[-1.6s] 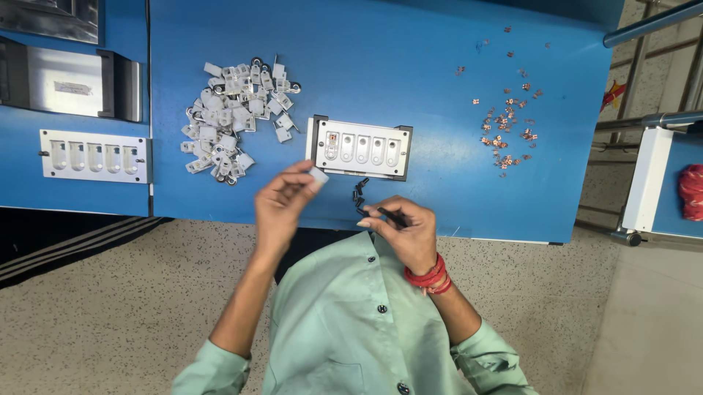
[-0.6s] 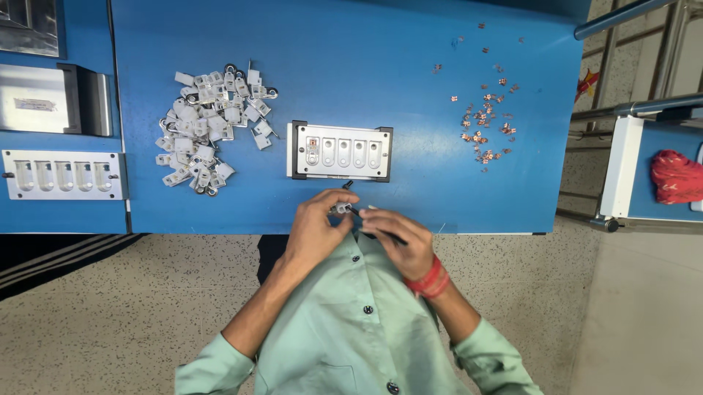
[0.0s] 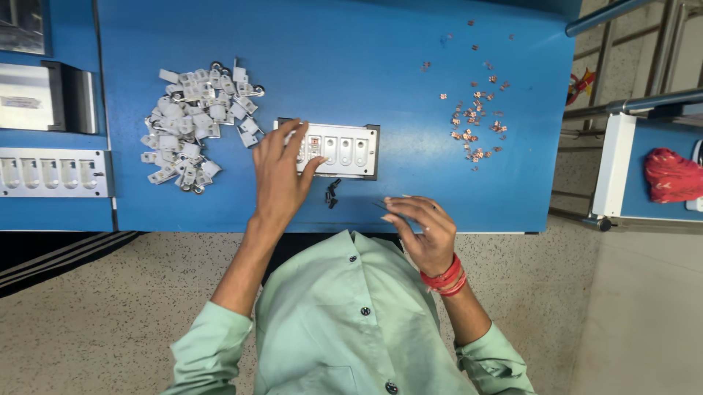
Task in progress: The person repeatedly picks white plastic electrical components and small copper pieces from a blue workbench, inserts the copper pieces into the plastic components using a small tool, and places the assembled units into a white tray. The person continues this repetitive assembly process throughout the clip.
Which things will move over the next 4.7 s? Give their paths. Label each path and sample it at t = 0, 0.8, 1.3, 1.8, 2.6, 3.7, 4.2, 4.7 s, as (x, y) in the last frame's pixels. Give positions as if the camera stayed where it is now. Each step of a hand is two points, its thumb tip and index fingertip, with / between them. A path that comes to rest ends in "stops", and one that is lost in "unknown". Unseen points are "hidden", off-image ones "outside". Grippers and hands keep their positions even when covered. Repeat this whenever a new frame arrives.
black tweezers: (387, 206) (427, 72) (374, 203) (366, 214) (370, 220) (365, 193) (365, 219) (383, 212)
white plastic component: hidden hidden hidden hidden hidden (326, 202) (331, 204) (329, 147)
left hand: (319, 160)/(306, 133) (333, 205)/(333, 199) (348, 204)/(349, 191) (342, 211)/(331, 210) (283, 164)/(279, 149) (339, 204)/(339, 186) (338, 210)/(344, 190) (343, 162)/(327, 120)
right hand: (388, 215)/(392, 206) (407, 68)/(421, 72) (360, 208)/(360, 194) (351, 222)/(355, 208) (346, 231)/(359, 217) (354, 205)/(356, 196) (357, 227)/(355, 218) (388, 225)/(397, 220)

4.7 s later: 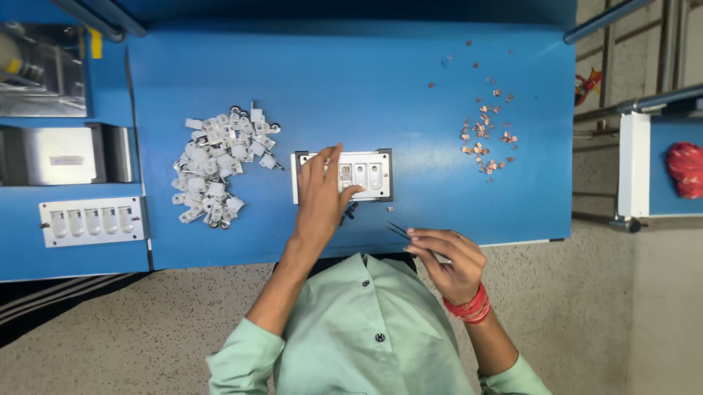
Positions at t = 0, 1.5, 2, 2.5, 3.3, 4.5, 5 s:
black tweezers: (402, 233) (386, 235) (356, 237) (347, 255) (405, 225) (395, 256) (431, 224)
white plastic component: hidden hidden hidden hidden (358, 208) (358, 205) (362, 175)
left hand: (358, 186)/(340, 149) (358, 219)/(359, 211) (332, 216)/(333, 212) (294, 191)/(300, 181) (345, 225)/(352, 191) (362, 214)/(364, 196) (359, 209)/(350, 193)
right hand: (408, 245)/(416, 239) (384, 238)/(376, 230) (346, 231)/(343, 219) (337, 249)/(338, 237) (380, 243)/(390, 230) (385, 258)/(387, 249) (421, 226)/(417, 215)

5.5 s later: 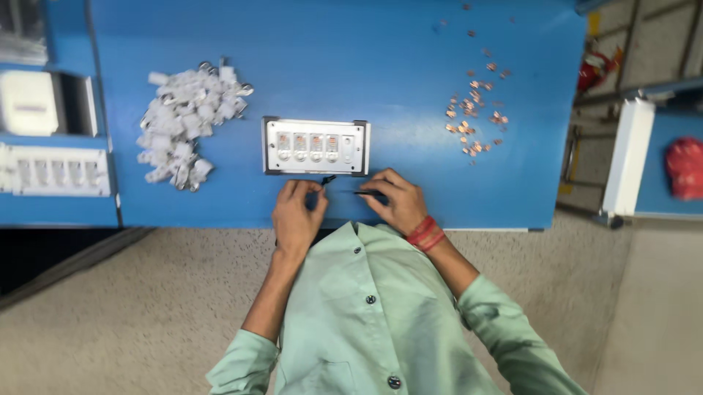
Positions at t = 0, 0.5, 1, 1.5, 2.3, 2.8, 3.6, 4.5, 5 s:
black tweezers: (368, 193) (373, 197) (363, 207) (322, 220) (349, 188) (364, 226) (376, 165) (390, 151) (397, 161)
white plastic component: hidden hidden hidden hidden (316, 200) (329, 202) (357, 162) (347, 147) hidden
left hand: (325, 194)/(317, 188) (327, 188)/(321, 181) (333, 203)/(329, 191) (302, 217)/(309, 183) (316, 217)/(310, 187) (336, 206)/(338, 185) (314, 205)/(304, 170) (312, 197)/(309, 178) (311, 139)/(309, 136)
right hand: (364, 198)/(365, 188) (363, 199)/(363, 190) (354, 208)/(352, 195) (319, 220)/(315, 203) (323, 207)/(330, 186) (365, 231)/(364, 228) (345, 168)/(363, 150) (369, 164)/(373, 135) (381, 169)/(380, 149)

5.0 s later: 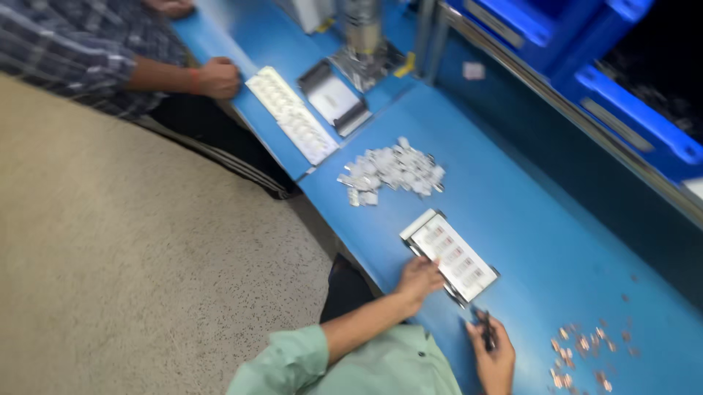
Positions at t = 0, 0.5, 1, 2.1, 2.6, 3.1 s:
black tweezers: (485, 329) (502, 335) (496, 332) (474, 324) (457, 331) (459, 334)
white five-slot tray: (453, 258) (419, 192) (328, 89) hidden hidden hidden
white five-slot tray: (309, 137) (309, 137) (309, 137) (356, 192) (458, 267) (455, 264)
left hand: (443, 254)/(442, 250) (406, 196)/(413, 190) (318, 84)/(332, 97) (333, 212)/(369, 177) (434, 277)/(472, 256) (385, 186)/(377, 161)
right hand: (468, 321)/(478, 307) (483, 309)/(497, 306) (490, 315)/(497, 317) (470, 321)/(480, 318) (453, 324)/(460, 323) (458, 322)/(460, 322)

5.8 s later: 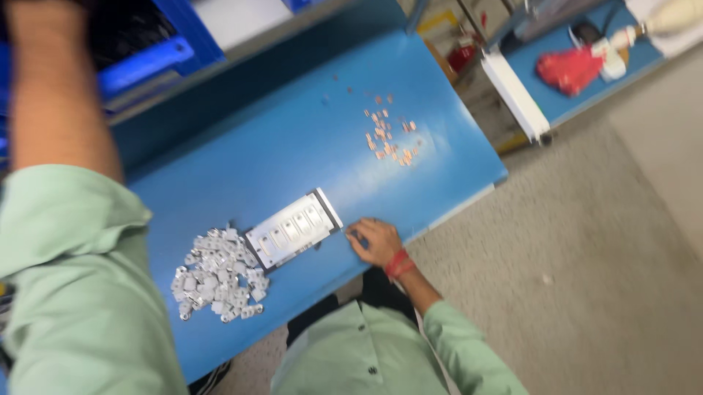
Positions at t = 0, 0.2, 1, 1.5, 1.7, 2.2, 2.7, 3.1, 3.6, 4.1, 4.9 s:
black tweezers: (358, 236) (355, 235) (424, 172) (417, 162) (421, 164) (413, 189) (401, 200) (384, 213) (383, 230) (357, 255) (320, 292)
handful of small black parts: hidden hidden hidden (326, 263) (322, 258) (321, 254) (326, 251) (323, 260) (321, 261) (310, 262) (310, 262)
right hand: (347, 235)/(351, 233) (347, 233)/(349, 231) (427, 179)/(420, 167) (420, 166)/(416, 156) (420, 168)/(416, 157) (413, 193)/(412, 182) (395, 206)/(395, 193) (373, 220)/(376, 210) (372, 241)/(373, 232) (348, 264)/(345, 252) (319, 301)/(311, 288)

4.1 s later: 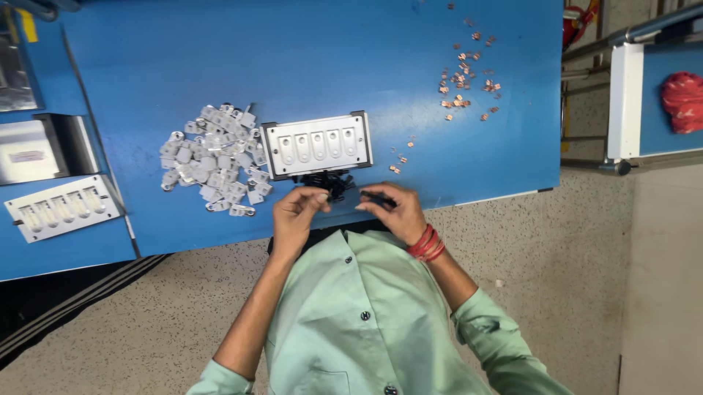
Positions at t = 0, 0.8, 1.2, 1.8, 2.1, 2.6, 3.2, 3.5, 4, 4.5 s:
black tweezers: (376, 200) (327, 222) (346, 215) (371, 191) (391, 226) (345, 229) (359, 205) (400, 203) (420, 183) (394, 185)
white plastic component: hidden (248, 207) (257, 195) (338, 207) (334, 206) (311, 209) (286, 150) stops
left hand: (326, 197)/(327, 192) (317, 218)/(317, 200) (262, 204)/(252, 183) (347, 211)/(344, 194) (342, 211)/(341, 193) (313, 218)/(321, 196) (295, 157)/(285, 136) (276, 172)/(270, 165) (295, 182)/(295, 173) (321, 211)/(320, 202)
right hand: (362, 205)/(363, 190) (321, 230)/(319, 214) (336, 229)/(337, 213) (358, 202)/(359, 193) (378, 222)/(374, 217) (338, 232)/(334, 224) (359, 213)/(358, 204) (393, 204)/(391, 195) (409, 181)/(407, 174) (376, 187)/(377, 176)

